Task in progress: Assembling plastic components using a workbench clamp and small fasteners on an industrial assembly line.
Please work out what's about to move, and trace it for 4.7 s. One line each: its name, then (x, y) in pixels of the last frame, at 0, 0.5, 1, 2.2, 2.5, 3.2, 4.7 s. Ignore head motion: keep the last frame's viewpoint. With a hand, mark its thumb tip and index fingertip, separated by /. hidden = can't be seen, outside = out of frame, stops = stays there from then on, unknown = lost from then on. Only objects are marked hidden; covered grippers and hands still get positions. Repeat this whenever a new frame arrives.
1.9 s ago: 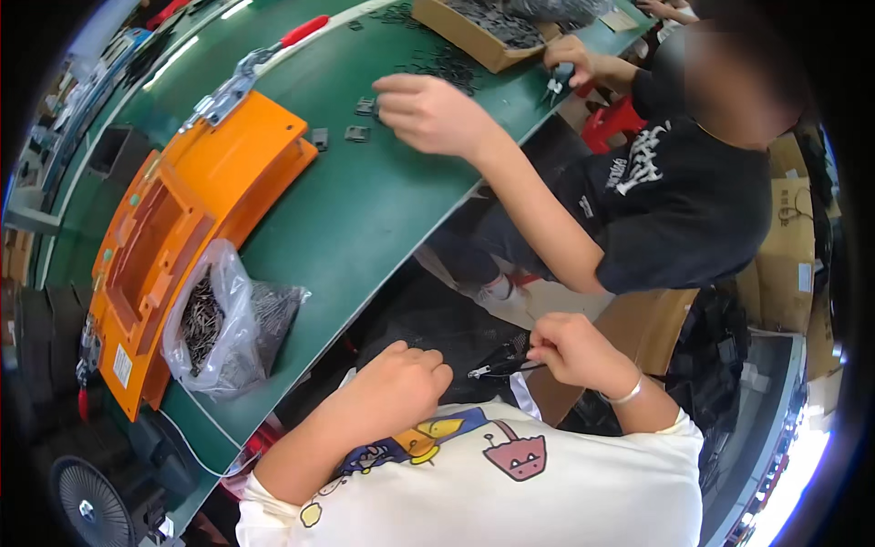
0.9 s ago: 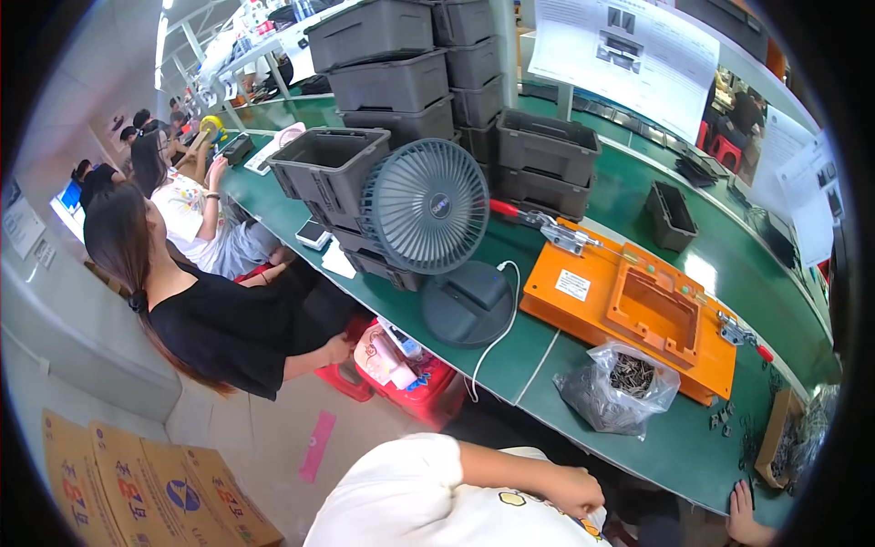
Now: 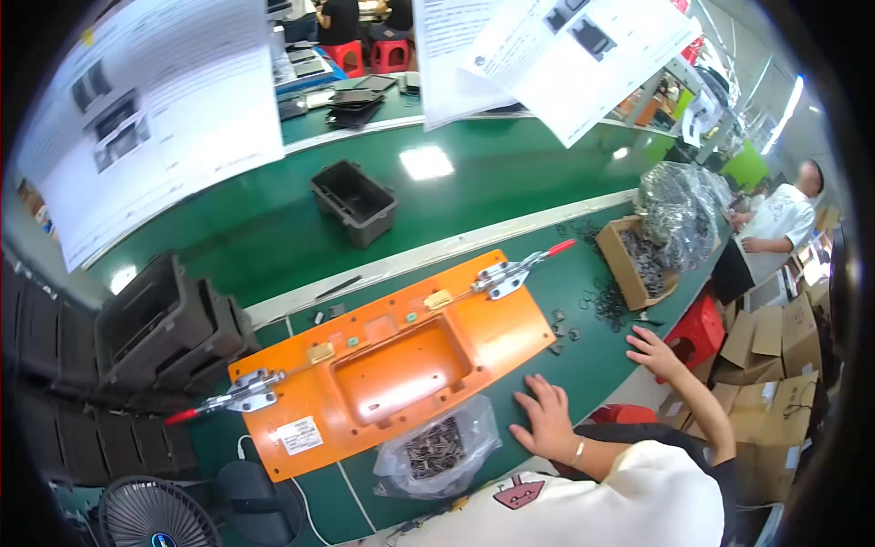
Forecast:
dark gray plastic box: (354, 201) (354, 201) (359, 197) (389, 365) (410, 368) (399, 368) (399, 372)
small gray plastic latch: hidden hidden hidden hidden hidden (572, 319) (462, 368)
left hand: (338, 509)/(335, 509) (335, 512)/(331, 511) outside/(354, 546) (407, 426)/(325, 367) (420, 437)/(364, 373) (403, 426)/(384, 408) (372, 424)/(355, 392)
right hand: (513, 430)/(519, 396) (523, 412)/(533, 392) (384, 223)/(382, 213) (436, 397)/(409, 379) (552, 328)/(570, 302) (581, 293)/(574, 301) (462, 382)/(450, 365)

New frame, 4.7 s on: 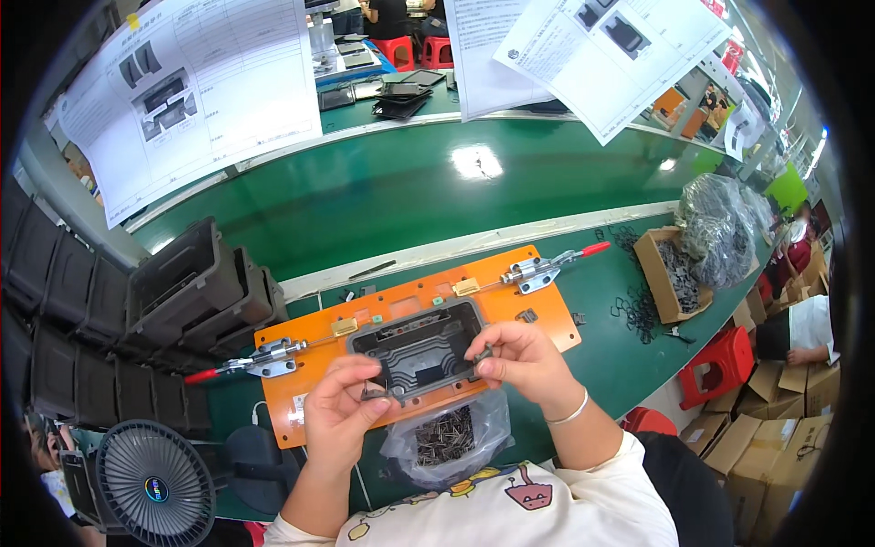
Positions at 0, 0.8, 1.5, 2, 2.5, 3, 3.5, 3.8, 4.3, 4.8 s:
small gray plastic latch: (480, 356) (441, 288) stops
small gray plastic latch: (376, 394) (369, 378) (367, 328) (361, 308) (362, 311) stops
left hand: (384, 401)/(372, 367) (374, 380)/(361, 362) (358, 338)/(357, 329) (360, 305)/(352, 305) (361, 316)/(353, 312) (349, 320)/(354, 290) (426, 470)/(431, 461) (426, 468)/(432, 459) (339, 347)/(339, 342) (303, 355)/(289, 346)
right hand: (479, 369)/(469, 351) (444, 290)/(441, 280) (454, 315)/(447, 288) (427, 410)/(445, 391) (424, 414)/(440, 393) (430, 416)/(429, 389) (462, 455)/(455, 449) (476, 288)/(475, 280) (464, 299)/(453, 272) (374, 344)/(358, 296)

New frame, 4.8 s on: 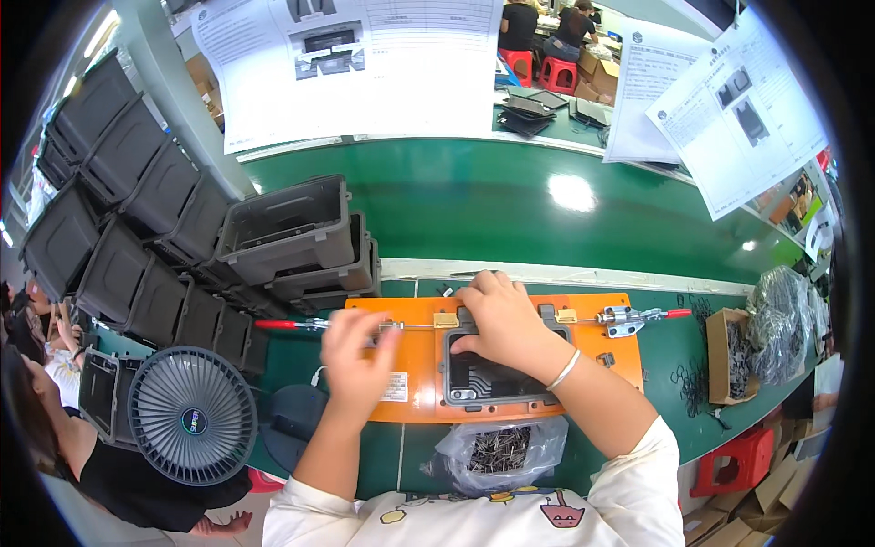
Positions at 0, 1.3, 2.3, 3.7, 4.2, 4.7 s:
red-handled toggle clamp lever: (276, 324) (312, 289) (291, 305) (279, 325) stops
left hand: (394, 335)/(383, 322) (328, 275)/(323, 287) (263, 282)/(239, 280) (455, 374)/(423, 372) (453, 367)/(428, 361) (541, 336)/(530, 320)
right hand: (462, 344)/(462, 295) (469, 316)/(471, 302) (556, 298)/(569, 277) (549, 373)/(571, 360) (560, 356)/(583, 340) (712, 278)/(701, 297)

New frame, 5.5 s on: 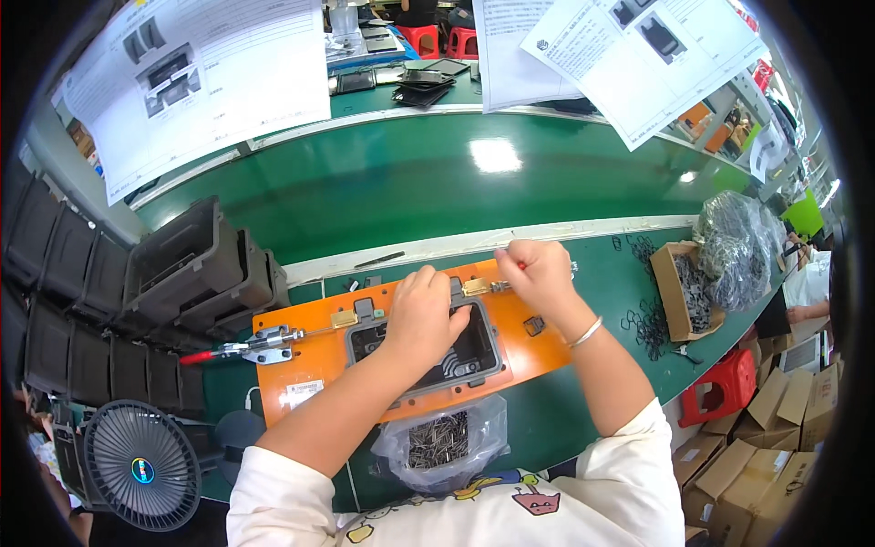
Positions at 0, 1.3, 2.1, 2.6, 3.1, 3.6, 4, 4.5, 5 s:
dark gray plastic box: (437, 353) (437, 353) (437, 353) (437, 353) (437, 353) (436, 346) (411, 344) (397, 342) (389, 313)
red-handled toggle clamp lever: (198, 358) (198, 358) (252, 327) (299, 323) (183, 351) (199, 357) stops
red-handled toggle clamp lever: (521, 265) (612, 258) stops
small gray plastic latch: (455, 287) hidden hidden hidden hidden (470, 275) (471, 267) (472, 257) (474, 245)
small gray plastic latch: (364, 308) (367, 307) (365, 308) (366, 309) (368, 304) (362, 312) (357, 297) (338, 308) (359, 313)
left hand: (464, 310)/(445, 295) (199, 364)/(203, 359) (265, 297)/(261, 322) (307, 301)/(298, 319) (164, 339)/(149, 348) (366, 358)/(349, 367) (336, 335)/(341, 329) (320, 351)/(324, 333) (358, 377)/(334, 398)
right hand: (500, 256)/(518, 269) (373, 316)/(374, 294) (372, 316)/(373, 306) (377, 306)/(374, 304) (373, 311)/(381, 301) (500, 328)/(517, 318) (477, 366)/(522, 381) (475, 349)/(519, 360) (458, 276)/(448, 262)

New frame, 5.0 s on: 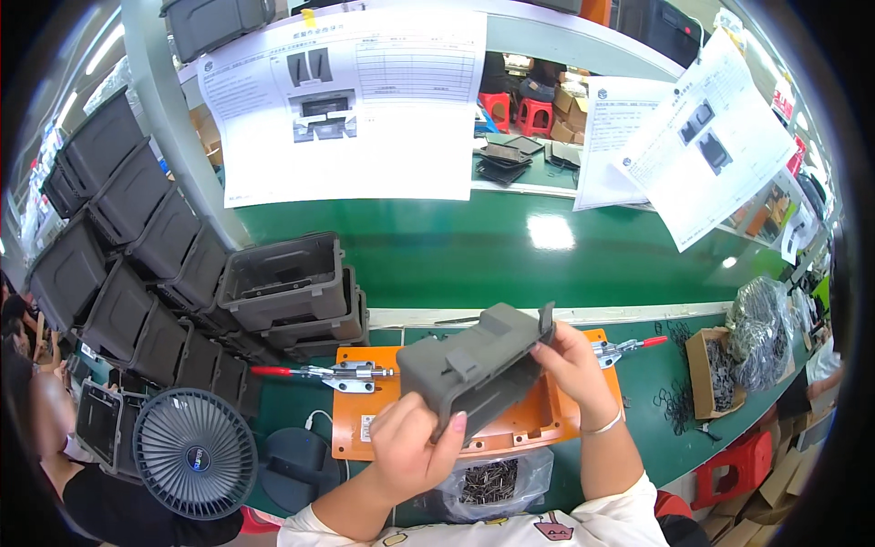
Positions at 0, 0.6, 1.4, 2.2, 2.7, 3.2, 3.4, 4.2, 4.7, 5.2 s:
dark gray plastic box: (472, 366) (553, 253) stops
dark gray plastic box: (283, 280) (307, 278) (506, 405) (503, 401) (503, 401) (503, 401) (503, 401) (503, 401) (490, 404) (489, 406)
small gray plastic latch: (547, 320) (575, 241) (575, 241) (575, 241) (575, 241) (575, 241) hidden hidden hidden hidden
small gray plastic latch: hidden (585, 392) hidden (576, 397) (509, 393) (397, 415) (401, 414) (456, 415) (451, 354) (449, 357)
small gray plastic latch: (629, 401) (629, 401) (629, 401) (643, 407) (595, 402) (545, 389) (553, 338) (522, 351) stops
left hand: (456, 412)/(430, 426) (312, 334)/(292, 310) (470, 439)/(451, 403) (563, 397)/(575, 386) (506, 406)/(516, 375) (379, 409)/(407, 422) (398, 398)/(411, 408) (462, 420)/(457, 407) (450, 350)/(449, 346) (445, 355)/(449, 333)
right hand: (533, 344)/(526, 331) (577, 297)/(581, 281) (545, 407)/(565, 385) (628, 414)/(638, 389) (589, 406)/(586, 387) (550, 390)/(533, 377) (550, 343)/(549, 336) (522, 356)/(527, 345) (501, 428)/(515, 429) (513, 406)/(530, 368)

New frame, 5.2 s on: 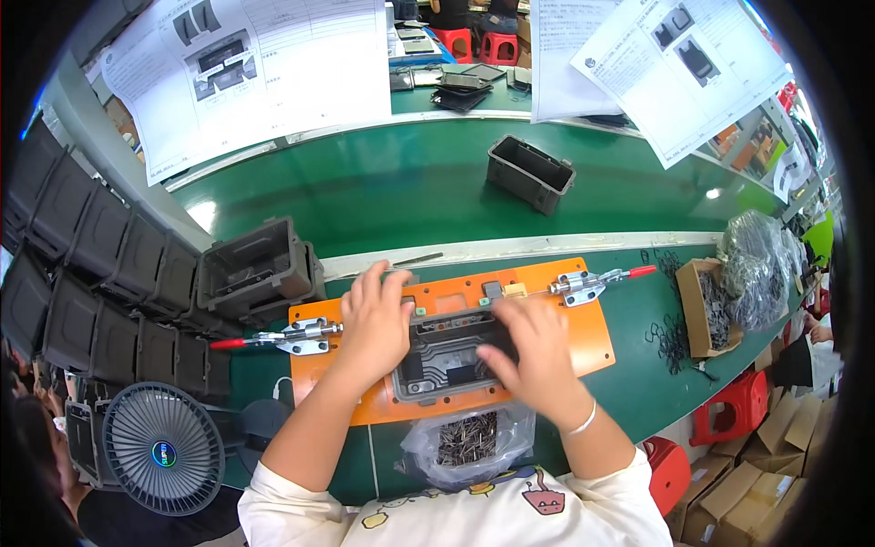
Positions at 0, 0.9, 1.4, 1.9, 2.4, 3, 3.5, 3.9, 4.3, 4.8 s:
red-handled toggle clamp lever: (230, 343) (230, 343) (230, 343) (230, 343) (228, 343) (217, 326) (220, 326) (221, 327) (240, 309) (280, 311)
left hand: (403, 300)/(404, 276) (447, 460)/(456, 454) (376, 326)/(374, 320) (364, 351)/(361, 318) (239, 357)/(230, 340) (198, 327)/(189, 316) (191, 292)/(204, 314) (192, 292)/(203, 316) (251, 279)/(256, 309) (292, 289)/(289, 312)
right hand: (484, 353)/(499, 308) (498, 449)/(492, 447) (524, 301)/(520, 286) (516, 304)/(509, 276) (524, 308)/(519, 284) (414, 327)/(422, 295) (408, 317)/(417, 288) (411, 318)/(415, 299) (412, 312)/(417, 298) (408, 310)/(416, 299)

